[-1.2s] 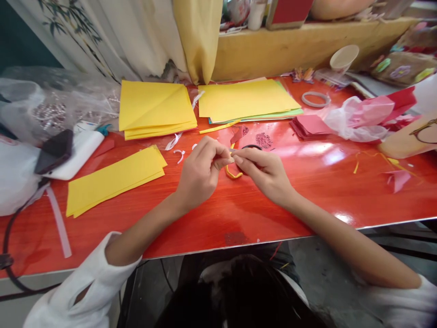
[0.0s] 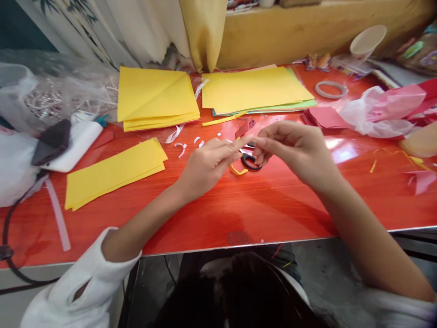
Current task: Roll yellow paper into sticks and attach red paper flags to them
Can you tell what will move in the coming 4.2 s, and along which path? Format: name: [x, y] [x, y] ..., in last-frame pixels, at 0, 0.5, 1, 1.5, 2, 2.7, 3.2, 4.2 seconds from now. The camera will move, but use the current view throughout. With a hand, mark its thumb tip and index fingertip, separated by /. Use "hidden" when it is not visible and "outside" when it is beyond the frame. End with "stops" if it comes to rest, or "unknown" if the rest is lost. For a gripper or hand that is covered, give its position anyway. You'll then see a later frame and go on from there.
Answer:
bent yellow rolled paper stick: [236, 171] [236, 172] [243, 160] [244, 161] [243, 162] [243, 162] [242, 162] [246, 162]
small piece of white tape: [247, 140] [259, 144] [249, 161] [249, 162] [248, 161] [248, 162] [246, 161] [252, 161]
left hand: [239, 158]/[253, 140] [237, 173]/[238, 169] [238, 160]/[243, 163] [239, 160]/[243, 165] [241, 161]/[245, 165] [239, 160]/[244, 166] [240, 159]/[243, 167] [246, 165]/[249, 166]
right hand: [254, 143]/[254, 150] [262, 146]/[266, 152] [253, 160]/[256, 165] [252, 160]/[259, 167] [252, 163]/[257, 167] [252, 162]/[259, 167] [251, 161]/[257, 166] [248, 148]/[265, 162]

